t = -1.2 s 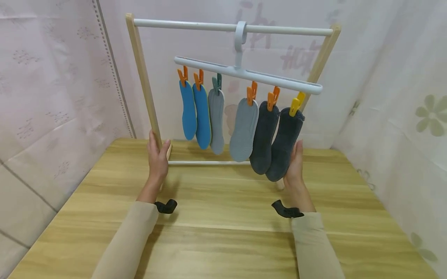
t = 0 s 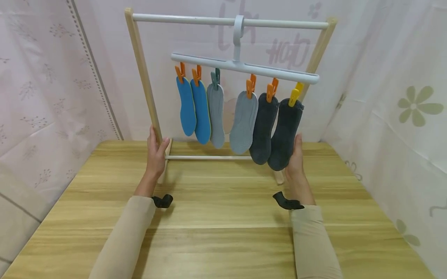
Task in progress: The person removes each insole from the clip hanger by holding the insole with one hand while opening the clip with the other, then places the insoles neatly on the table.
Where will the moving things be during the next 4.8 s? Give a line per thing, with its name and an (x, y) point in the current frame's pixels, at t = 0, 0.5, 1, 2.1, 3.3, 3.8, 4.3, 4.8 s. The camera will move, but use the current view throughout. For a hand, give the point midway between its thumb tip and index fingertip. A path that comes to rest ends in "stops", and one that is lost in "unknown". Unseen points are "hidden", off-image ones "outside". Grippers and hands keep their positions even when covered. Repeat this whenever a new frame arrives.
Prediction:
blue insole: (187, 107) (189, 110) (189, 110) (189, 110) (192, 122) (187, 128) (189, 132) (188, 134)
orange clip: (181, 73) (181, 75) (182, 74) (180, 70) (177, 87) stops
left hand: (167, 131) (166, 132) (179, 120) (190, 66) (187, 91) (189, 105) (193, 112) (199, 132)
right hand: (301, 130) (305, 131) (319, 130) (272, 137) (212, 147) (212, 144) (210, 140) (205, 147)

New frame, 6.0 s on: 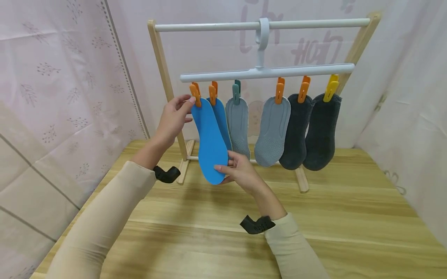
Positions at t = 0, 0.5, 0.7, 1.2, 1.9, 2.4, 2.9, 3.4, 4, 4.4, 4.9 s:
blue insole: (210, 142) (211, 142) (211, 142) (208, 142) (207, 142) (206, 148) (202, 160) (200, 170) (200, 180) (198, 183) (198, 184)
left hand: (201, 97) (206, 82) (207, 82) (206, 81) (205, 80) (203, 79) (203, 78) (204, 80) (204, 82) stops
right hand: (223, 160) (223, 160) (223, 160) (221, 160) (219, 161) (219, 166) (214, 174) (210, 180) (208, 188) (207, 190) (205, 193)

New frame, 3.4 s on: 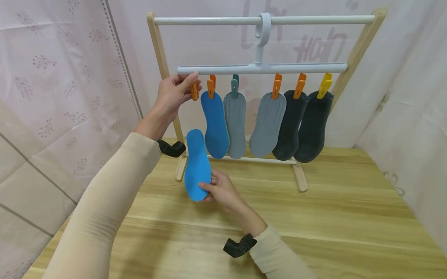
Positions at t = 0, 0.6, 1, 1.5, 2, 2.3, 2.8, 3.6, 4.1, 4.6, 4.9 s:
blue insole: (198, 167) (197, 177) (195, 180) (194, 182) (192, 186) (188, 188) stops
blue insole: (216, 126) (216, 126) (216, 126) (216, 126) (216, 126) (216, 126) (216, 126) (202, 131) stops
left hand: (204, 75) (205, 77) (205, 78) (204, 79) (204, 79) (204, 79) (204, 81) (203, 82) stops
right hand: (207, 177) (205, 185) (204, 188) (202, 190) (204, 191) (205, 191) (212, 176) (232, 141) (236, 141) (233, 145) (228, 148)

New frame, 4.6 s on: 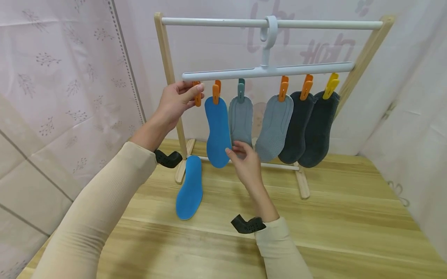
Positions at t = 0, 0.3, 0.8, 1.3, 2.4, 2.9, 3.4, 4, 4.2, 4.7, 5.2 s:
blue insole: (218, 132) (216, 134) (215, 138) (213, 141) stops
left hand: (209, 85) (209, 85) (208, 85) (209, 86) (204, 85) (207, 99) (219, 107) (219, 107) (220, 108) (211, 117) (213, 120)
right hand: (238, 145) (232, 148) (224, 153) (221, 159) stops

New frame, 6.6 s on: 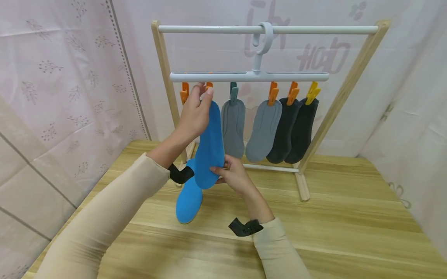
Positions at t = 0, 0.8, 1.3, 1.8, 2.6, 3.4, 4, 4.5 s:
blue insole: (211, 146) (209, 145) (210, 145) (210, 145) (211, 147) (214, 154) (214, 165) (216, 172)
orange clip: (209, 88) (209, 94) (210, 94) (210, 94) (209, 94) (210, 95) stops
right hand: (218, 164) (217, 164) (217, 164) (218, 165) (219, 167) (224, 171) (224, 180) (225, 184)

